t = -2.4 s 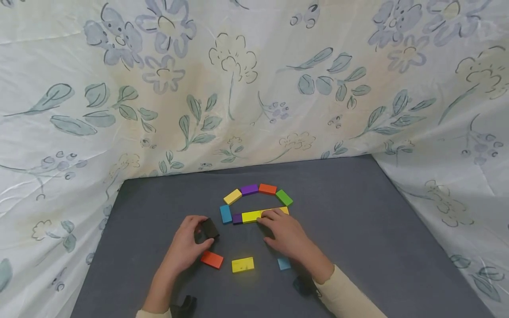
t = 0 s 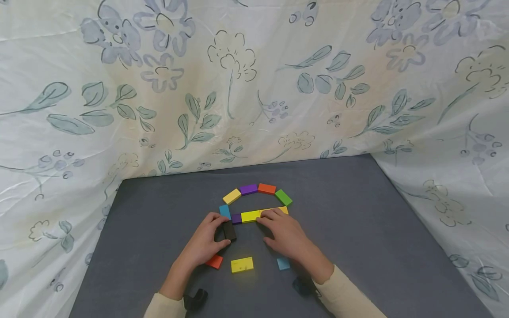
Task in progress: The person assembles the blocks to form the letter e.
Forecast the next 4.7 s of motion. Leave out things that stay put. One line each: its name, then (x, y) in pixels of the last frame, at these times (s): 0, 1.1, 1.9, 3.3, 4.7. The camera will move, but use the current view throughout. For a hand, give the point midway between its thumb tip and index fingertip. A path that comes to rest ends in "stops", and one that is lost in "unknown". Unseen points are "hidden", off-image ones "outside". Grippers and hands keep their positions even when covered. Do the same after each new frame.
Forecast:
orange-red rectangular block: (215, 261) (215, 261) (215, 261) (210, 253) (240, 240)
left hand: (232, 232) (229, 227) (213, 220) (215, 224) (224, 234)
right hand: (261, 231) (260, 228) (234, 240) (219, 257) (248, 246)

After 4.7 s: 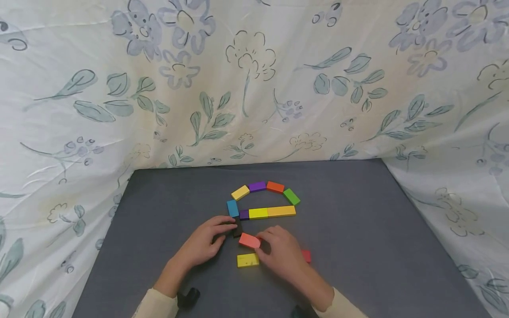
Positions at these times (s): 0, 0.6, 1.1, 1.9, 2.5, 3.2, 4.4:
yellow block with dark marks: (247, 260) (247, 260) (247, 260) (247, 260) (247, 260) (244, 268) (253, 269)
right hand: (257, 246) (258, 248) (256, 250) (255, 251) (256, 251) (248, 274) (256, 273)

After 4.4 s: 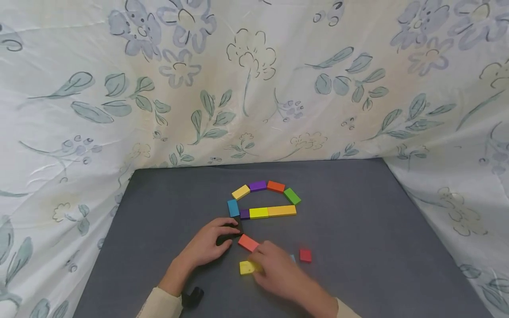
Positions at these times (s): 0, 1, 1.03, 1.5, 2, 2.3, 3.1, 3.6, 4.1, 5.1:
yellow block with dark marks: (250, 267) (267, 245) (267, 245) (270, 245) stops
left hand: (237, 239) (243, 247) stops
right hand: (252, 271) (269, 249) (269, 249) (273, 249) (273, 252) (273, 252) (272, 252) (274, 242) (285, 247) (289, 263)

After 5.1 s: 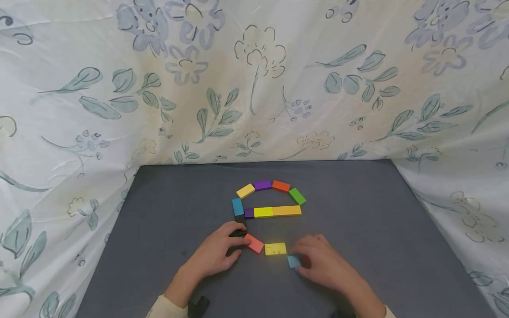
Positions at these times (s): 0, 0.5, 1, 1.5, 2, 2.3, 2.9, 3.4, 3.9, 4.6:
small light blue square block: (293, 261) (295, 251) (291, 248) stops
small red square block: hidden hidden hidden hidden hidden (310, 254) (311, 256) (310, 250) (303, 246) hidden
right hand: (295, 264) (295, 256) (292, 251) (292, 252) (295, 247) (305, 247) (312, 259) (310, 255) (304, 249) unknown

